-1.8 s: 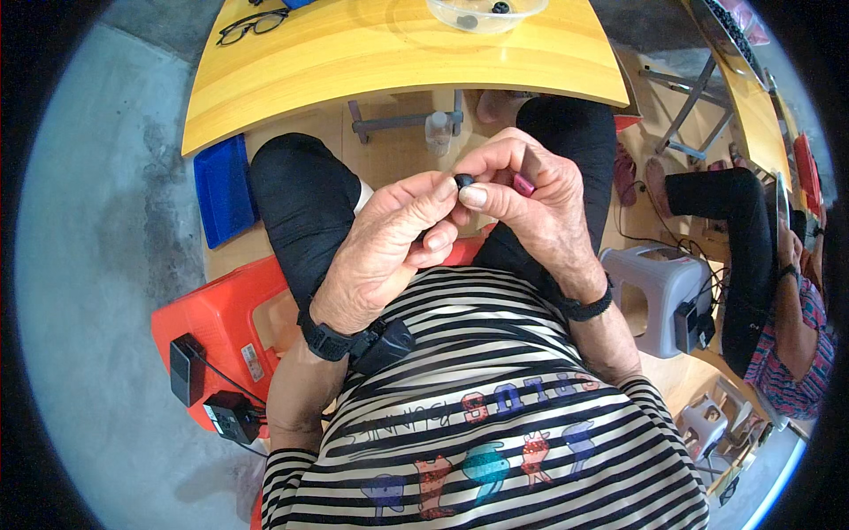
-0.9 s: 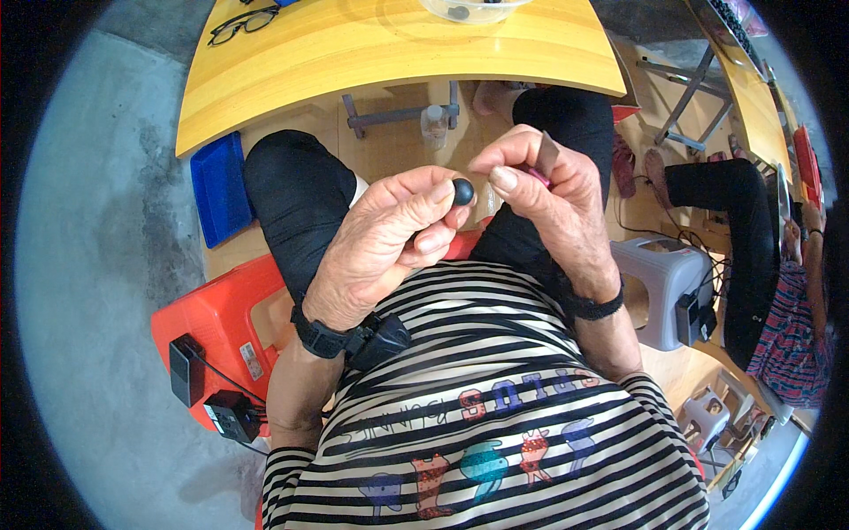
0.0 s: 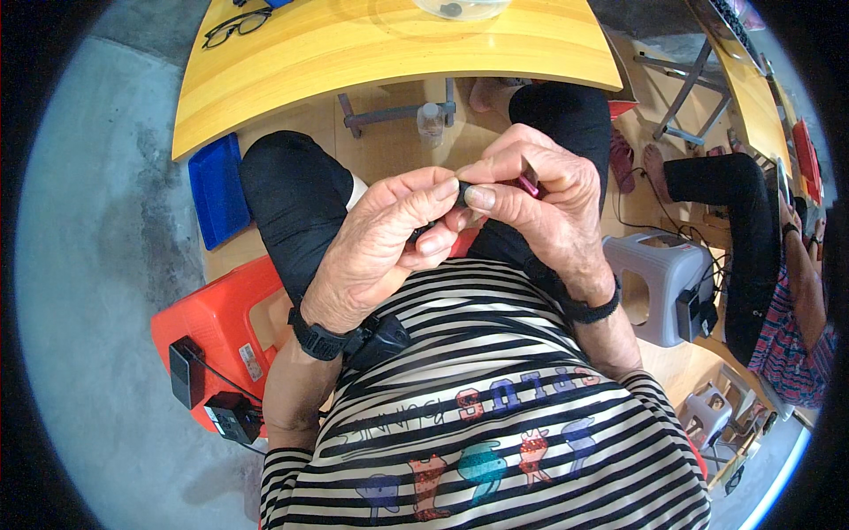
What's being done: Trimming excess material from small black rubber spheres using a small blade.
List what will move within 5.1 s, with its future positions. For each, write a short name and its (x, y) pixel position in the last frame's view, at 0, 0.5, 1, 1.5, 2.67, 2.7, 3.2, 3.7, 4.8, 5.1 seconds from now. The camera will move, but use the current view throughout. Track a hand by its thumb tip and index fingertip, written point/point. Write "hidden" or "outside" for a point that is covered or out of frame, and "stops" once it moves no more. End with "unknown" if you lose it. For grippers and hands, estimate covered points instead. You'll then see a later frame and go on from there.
small knife with pink handle: (528, 180) (527, 189) (489, 199) (480, 194) (498, 184) (498, 182) (498, 168) hidden (512, 169) (512, 172)
black rubber sphere: (463, 192) (451, 173) (459, 176) (460, 177) (464, 187) (466, 184) (451, 161) hidden outside outside
black rubber sphere: hidden (426, 208) (429, 212) (428, 214) hidden hidden (428, 204) (423, 175) (450, 169) (453, 173)
black rubber sphere: hidden (410, 223) (412, 227) (412, 229) hidden hidden (416, 218) (413, 190) hidden hidden
left hand: (443, 179)/(466, 195) (432, 161)/(457, 182) (431, 165)/(458, 187) (435, 169)/(458, 192) (443, 179)/(463, 196) (445, 182)/(465, 198) (429, 164)/(454, 177) (405, 143)/(442, 134) (429, 169)/(450, 167) (432, 171)/(451, 170)
right hand: (468, 200)/(469, 180) (492, 219)/(503, 162) (488, 211)/(491, 188) (479, 204)/(490, 184) (465, 198)/(471, 175) (458, 203)/(468, 181) (451, 173)/(459, 156) outside (458, 189)/(455, 152) (458, 188)/(460, 161)

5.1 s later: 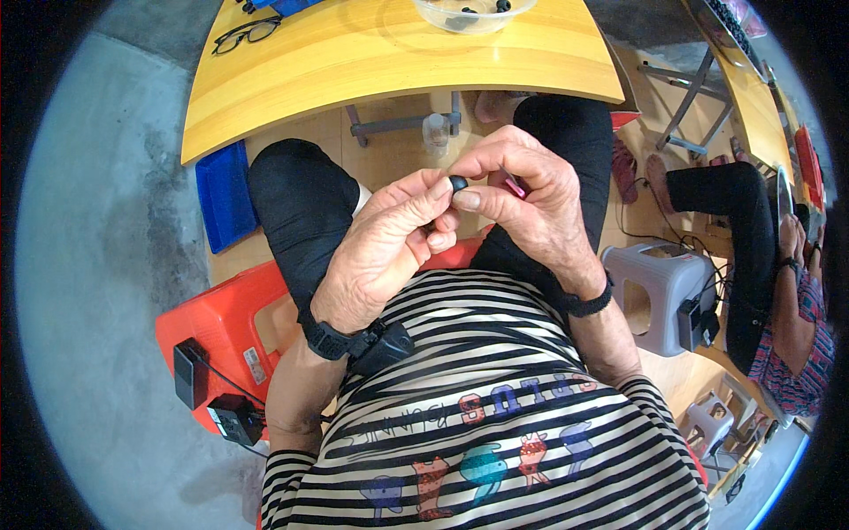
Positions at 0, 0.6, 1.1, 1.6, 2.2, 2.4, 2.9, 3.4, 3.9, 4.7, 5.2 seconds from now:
small knife with pink handle: (513, 185) (520, 178) (513, 180) (517, 190) (502, 215) (491, 215) (486, 211) (484, 205) (475, 199) (491, 173) (493, 177)
black rubber sphere: (456, 185) (462, 195) (459, 191) (460, 192) (462, 192) (464, 192) (464, 190) (465, 190) (458, 186) (465, 203) (481, 52)
left hand: (435, 184)/(454, 183) (445, 191)/(465, 198) (444, 183)/(464, 196) (442, 181)/(467, 197) (442, 179)/(465, 197) (442, 180)/(465, 195) (443, 176)/(464, 197) (445, 179)/(465, 200) (439, 181)/(461, 197) (452, 193)/(462, 208) (405, 157)/(457, 174)
right hand: (461, 200)/(463, 175) (469, 198)/(473, 190) (467, 197)/(463, 182) (471, 196)/(467, 180) (485, 240)/(494, 205) (482, 235)/(493, 207) (475, 228)/(491, 203) (478, 221)/(490, 199) (474, 210)/(485, 198) (472, 190)/(471, 191) (488, 56)/(497, 44)

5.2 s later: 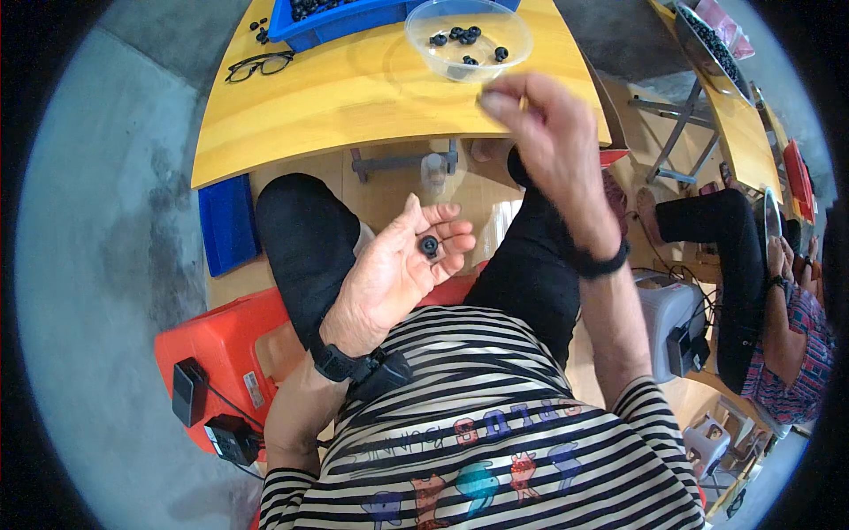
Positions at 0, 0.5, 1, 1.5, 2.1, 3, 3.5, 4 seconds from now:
small knife with pink handle: (490, 220) (492, 223) (494, 227) (502, 225) (501, 229) (509, 230) (524, 227) (483, 255)
black rubber sphere: (428, 245) (426, 235) (450, 227) (455, 220) (457, 226) stops
left hand: (410, 198)/(457, 215) (387, 180)/(457, 189) (401, 184)/(454, 191) (432, 222)/(455, 216) (439, 220)/(460, 224) (444, 226)/(458, 225) (433, 220)/(451, 217) (435, 218)/(453, 217)
right hand: (489, 105)/(498, 93) (473, 91)/(477, 75) (450, 249)/(451, 219) (456, 237)/(455, 206) (456, 239)/(463, 212) (463, 233)/(466, 220) (494, 233)/(496, 212) (478, 268)/(484, 245)

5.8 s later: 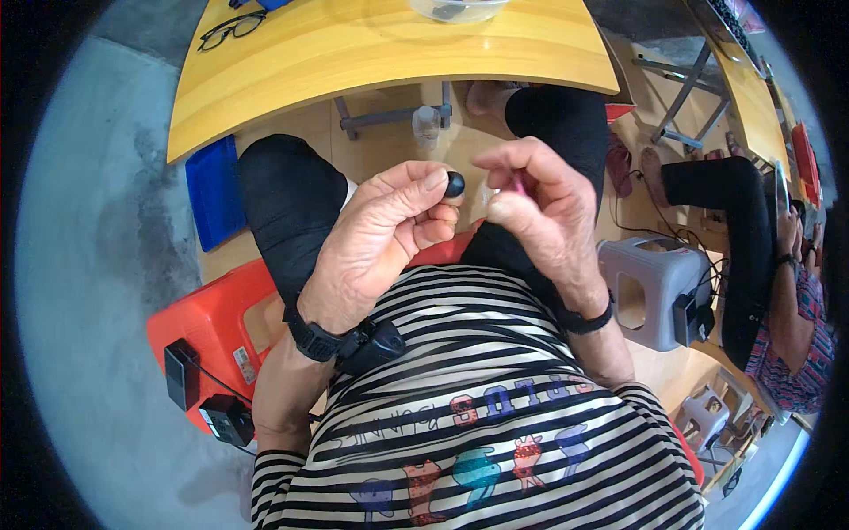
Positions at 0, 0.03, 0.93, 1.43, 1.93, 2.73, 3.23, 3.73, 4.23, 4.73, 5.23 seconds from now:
small knife with pink handle: (516, 183) (511, 187) (518, 183) (479, 187) (473, 179) (498, 169) (493, 136) (521, 138) (548, 107) (552, 157) (504, 179)
black rubber sphere: (452, 184) (454, 182) (461, 170) (458, 170) (454, 167) (459, 172) (444, 167) (461, 160) (476, 135) (475, 137) (479, 150)
left hand: (426, 173)/(443, 173) (429, 173)/(446, 172) (432, 157)/(445, 160) (428, 157)/(438, 160) (424, 158)/(436, 157) (429, 163)/(438, 166) (419, 158)/(429, 163) (434, 148)/(444, 148) (438, 118)/(455, 132) (439, 126)/(458, 129) (448, 139)/(461, 133)
right hand: (484, 194)/(488, 167) (470, 208)/(478, 167) (493, 199)/(494, 173) (473, 199)/(483, 177) (470, 187)/(478, 175) (454, 185)/(461, 164) (459, 151)/(449, 155) (469, 156)/(465, 144) (503, 124)/(485, 111) (521, 168)/(520, 137) (498, 194)/(516, 163)

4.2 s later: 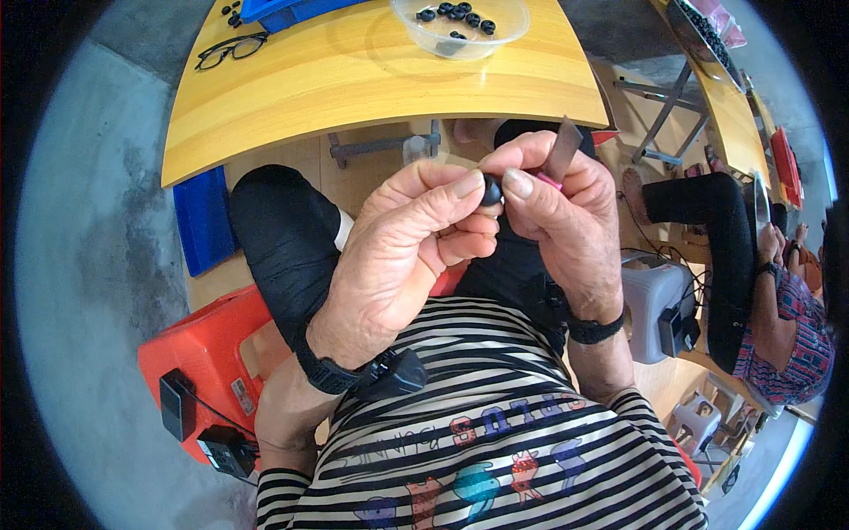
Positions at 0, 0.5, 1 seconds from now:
small knife with pink handle: (556, 164) (556, 209) (513, 230)
left hand: (453, 172)/(468, 186) (454, 180)/(470, 182) (463, 194)/(474, 186)
right hand: (514, 181)/(497, 167) (530, 222)/(525, 188) (507, 245)/(523, 214)

